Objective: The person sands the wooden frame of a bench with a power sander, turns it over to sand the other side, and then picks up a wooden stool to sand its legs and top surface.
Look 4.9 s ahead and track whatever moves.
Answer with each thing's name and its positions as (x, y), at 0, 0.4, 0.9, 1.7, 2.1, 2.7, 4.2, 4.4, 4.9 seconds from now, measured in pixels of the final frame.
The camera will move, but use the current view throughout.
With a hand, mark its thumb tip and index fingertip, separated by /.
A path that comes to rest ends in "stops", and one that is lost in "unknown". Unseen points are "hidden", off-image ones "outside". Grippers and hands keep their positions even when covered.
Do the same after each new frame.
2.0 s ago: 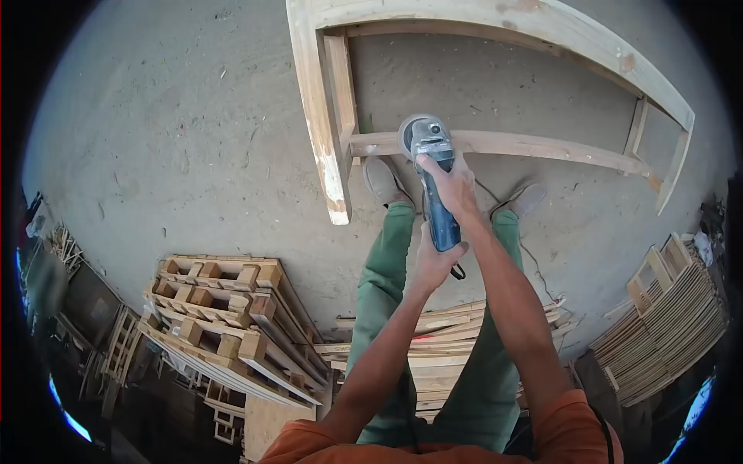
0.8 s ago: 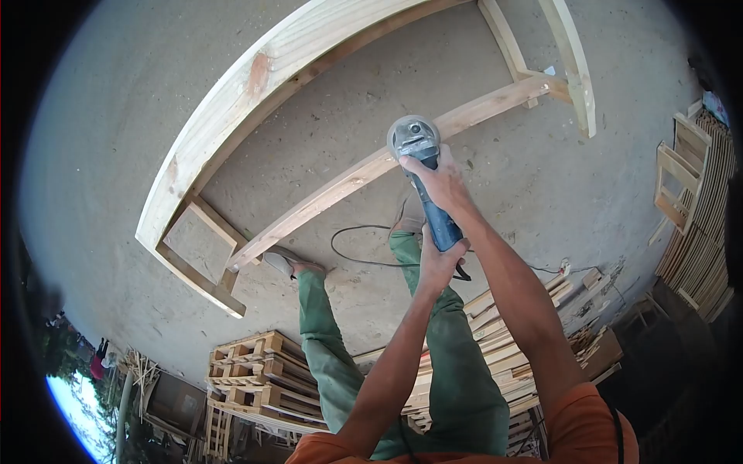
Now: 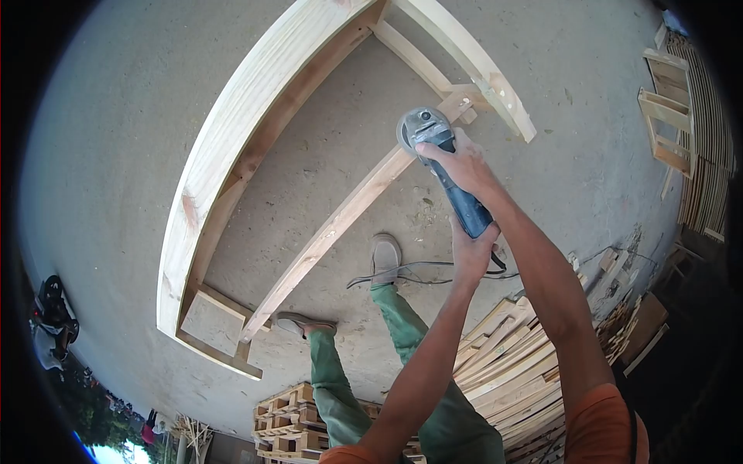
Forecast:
blue and grey corded power sander: (447, 165) (475, 147) (456, 241) outside outside outside (236, 427) (240, 422) (213, 394)
left hand: (496, 221)/(476, 210) (524, 206)/(498, 192) (511, 301)/(488, 287) outside outside outside (242, 446)/(235, 428) (241, 441)/(235, 423) (212, 414)/(209, 396)
right hand: (422, 148)/(449, 139) (456, 124)/(480, 116) (439, 244)/(464, 211) outside outside outside (230, 432)/(239, 422) (238, 425)/(244, 418) (210, 398)/(219, 391)

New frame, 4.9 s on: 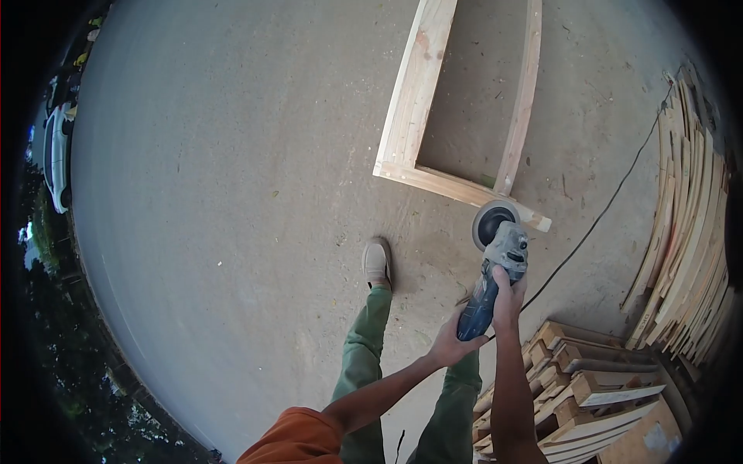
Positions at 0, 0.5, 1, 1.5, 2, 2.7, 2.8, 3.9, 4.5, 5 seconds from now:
blue and grey corded power sander: (493, 273) (442, 237) (543, 231) (536, 291) (542, 307) (513, 294) (493, 282) (424, 220) (486, 245) (536, 261)
left hand: (486, 339)/(472, 308) (446, 297)/(437, 271) (534, 321)/(537, 310) (520, 369)/(526, 360) (502, 405)/(510, 389) (473, 346)/(480, 307) (474, 340)/(476, 296) (429, 283)/(413, 258) (485, 305)/(470, 277) (528, 313)/(515, 288)
right hand: (497, 267)/(506, 255) (433, 227)/(451, 214) (537, 223)/(528, 214) (569, 297)/(568, 263) (569, 308)/(567, 286) (514, 287)/(520, 272) (492, 276)/(504, 261) (408, 210)/(437, 203) (479, 238)/(500, 231) (537, 252)/(547, 247)

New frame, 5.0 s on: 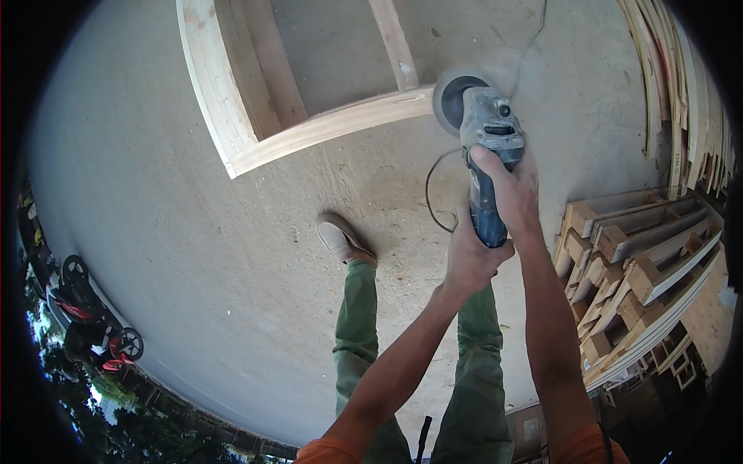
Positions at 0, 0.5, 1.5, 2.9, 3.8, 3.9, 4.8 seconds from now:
blue and grey corded power sander: (490, 159) (479, 160) (267, 203) (236, 215) (276, 199) (303, 193) (331, 185)
left hand: (517, 240)/(484, 209) (505, 244)/(472, 209) (320, 272)/(299, 249) (294, 280)/(283, 240) (336, 269)/(312, 230) (362, 272)/(331, 228) (391, 268)/(360, 223)
right hand: (476, 148)/(497, 128) (461, 154)/(483, 133) (228, 216)/(266, 177) (214, 232)/(248, 187) (239, 217)/(282, 169) (259, 208)/(308, 159) (290, 198)/(339, 154)

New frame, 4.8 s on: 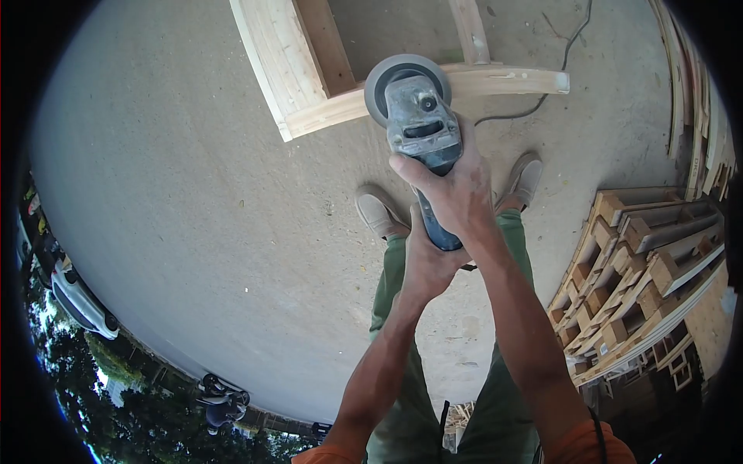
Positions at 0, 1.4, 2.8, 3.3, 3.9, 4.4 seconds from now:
blue and grey corded power sander: (427, 153) (523, 150) (573, 143) (574, 142) (597, 153) (547, 199)
left hand: (485, 246)/(445, 196) (553, 242)/(515, 195) (592, 232)/(558, 184) (591, 232)/(555, 182) (605, 232)/(578, 195) (557, 288)/(522, 240)
right hand: (394, 163)/(436, 119) (519, 146)/(543, 124) (575, 141)/(580, 124) (578, 138)/(586, 121) (602, 144)/(606, 134) (545, 214)/(566, 167)

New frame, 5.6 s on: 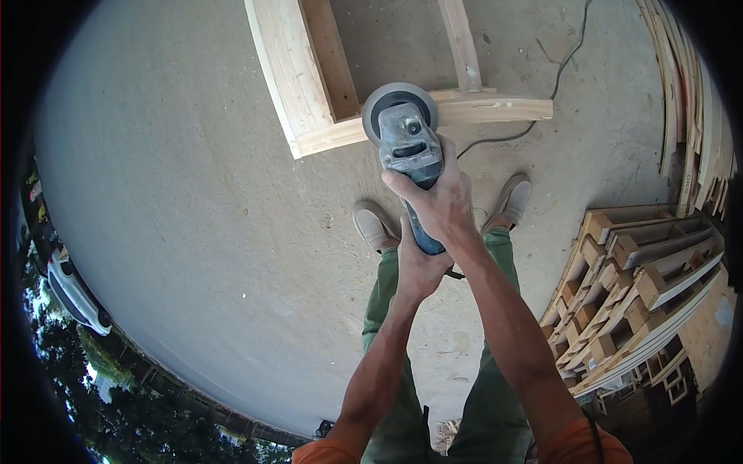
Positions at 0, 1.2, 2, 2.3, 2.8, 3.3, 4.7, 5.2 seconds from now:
blue and grey corded power sander: (413, 169) (577, 161) (709, 300) (648, 301) (429, 223) (419, 165) (392, 150) (392, 144)
left hand: (466, 243)/(430, 217) (595, 233)/(566, 195) (683, 361)/(679, 320) (610, 374)/(604, 338) (466, 271)/(447, 246) (440, 212)/(426, 189) (414, 190)/(404, 167) (409, 185)/(401, 158)
right hand: (390, 178)/(426, 145) (580, 158)/(583, 144) (723, 302)/(718, 272) (642, 316)/(653, 256) (415, 235)/(438, 195) (406, 161)/(420, 143) (377, 144)/(400, 123) (376, 135)/(399, 117)

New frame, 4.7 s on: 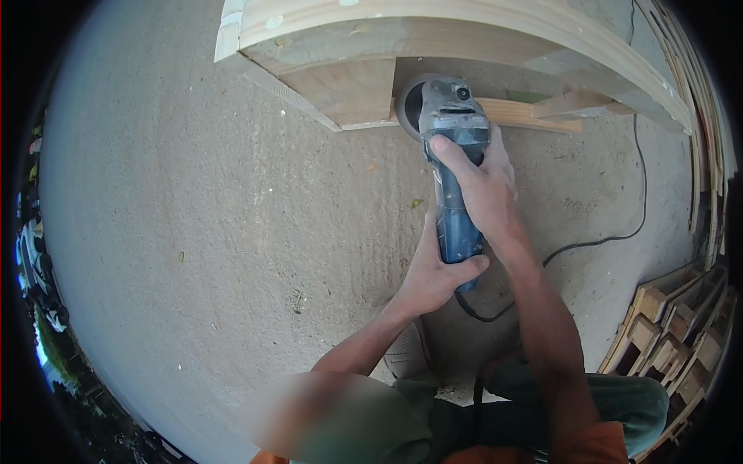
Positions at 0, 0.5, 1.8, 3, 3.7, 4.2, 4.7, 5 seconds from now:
blue and grey corded power sander: (453, 172) (454, 160) (486, 167) (524, 156) (525, 175) (500, 177) (476, 169) (454, 167)
left hand: (486, 259)/(462, 215) (482, 248)/(457, 197) (509, 247)/(489, 201) (536, 246)/(516, 202) (538, 265)/(518, 223) (520, 267)/(501, 226) (502, 257)/(483, 216) (495, 253)/(473, 208)
right hand: (436, 140)/(469, 126) (439, 119)/(467, 115) (479, 124)/(500, 124) (533, 124)/(539, 130) (530, 154)/(539, 146) (507, 155)/(523, 142) (472, 138)/(495, 125) (443, 140)/(474, 125)

